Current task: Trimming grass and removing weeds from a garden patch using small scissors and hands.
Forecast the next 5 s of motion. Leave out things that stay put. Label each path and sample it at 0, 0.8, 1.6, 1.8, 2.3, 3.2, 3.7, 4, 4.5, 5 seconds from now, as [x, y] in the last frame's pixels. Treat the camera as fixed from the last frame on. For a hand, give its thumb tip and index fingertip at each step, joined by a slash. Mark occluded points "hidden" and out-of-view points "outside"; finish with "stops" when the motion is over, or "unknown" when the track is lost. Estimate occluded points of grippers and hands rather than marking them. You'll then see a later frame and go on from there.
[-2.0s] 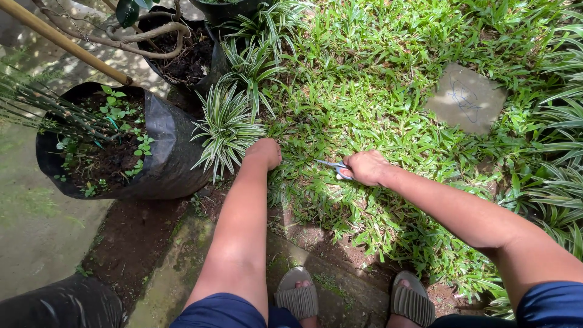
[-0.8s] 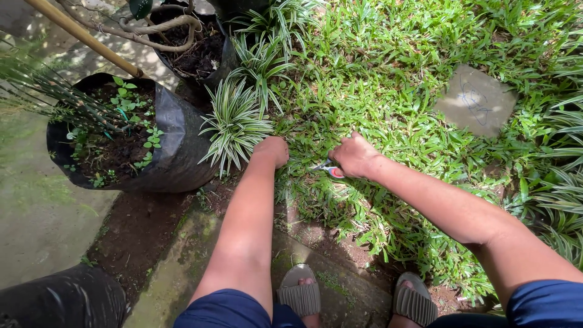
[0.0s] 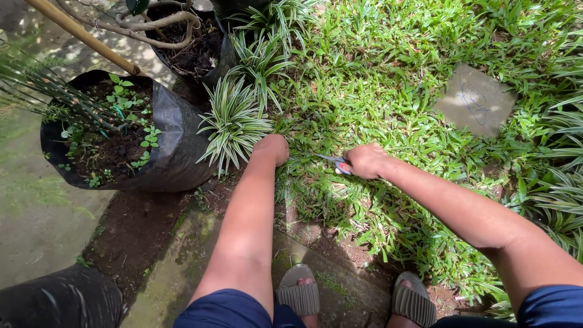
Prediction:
small scissors with red and gray handles: [339, 162] [338, 173] [434, 139] [452, 156] [471, 139] [404, 187] [404, 182] [399, 186] [398, 181] [396, 185]
left hand: [287, 156]/[286, 159] [285, 156]/[285, 158] [331, 143]/[330, 150] [341, 149]/[340, 154] [406, 165]/[405, 161] [365, 199]/[367, 198] [369, 203]/[373, 201] [363, 198]/[364, 193] [365, 203]/[367, 200] [360, 200]/[361, 196]
right hand: [344, 171]/[351, 174] [342, 179]/[350, 185] [435, 153]/[437, 157] [453, 173]/[462, 169] [479, 155]/[475, 155] [407, 199]/[421, 196] [409, 194]/[419, 195] [405, 199]/[418, 189] [404, 192]/[415, 189] [400, 199]/[413, 188]

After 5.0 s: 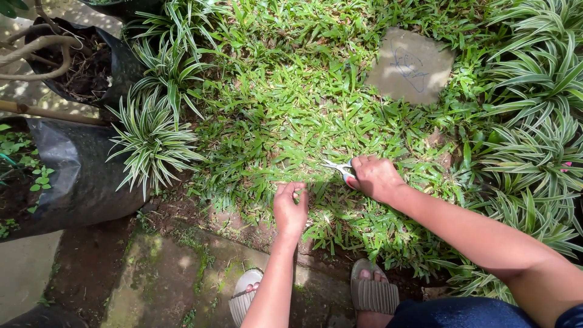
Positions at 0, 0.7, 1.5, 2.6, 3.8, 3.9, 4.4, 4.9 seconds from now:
small scissors with red and gray handles: [343, 169] [343, 160] [347, 166] [354, 172] [345, 191] [349, 188] [358, 175] [364, 186]
left hand: [304, 193]/[304, 188] [277, 189]/[279, 185] [311, 198]/[314, 194] [306, 196]/[310, 192] [307, 186]/[311, 189] [306, 187]/[311, 189] [307, 186]/[310, 180] [312, 190]/[314, 187]
right hand: [349, 183]/[361, 170] [348, 171]/[359, 169] [354, 175]/[365, 171] [360, 185]/[371, 181] [352, 202]/[360, 201] [355, 197]/[363, 198] [366, 184]/[375, 182] [368, 201]/[385, 186]

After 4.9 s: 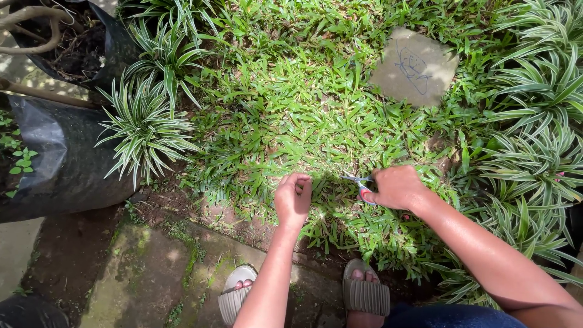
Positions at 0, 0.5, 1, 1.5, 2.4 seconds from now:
right hand: [364, 198]/[382, 184] [368, 184]/[377, 185] [358, 188]/[370, 189] [359, 192]/[375, 186] [361, 186]/[371, 184]

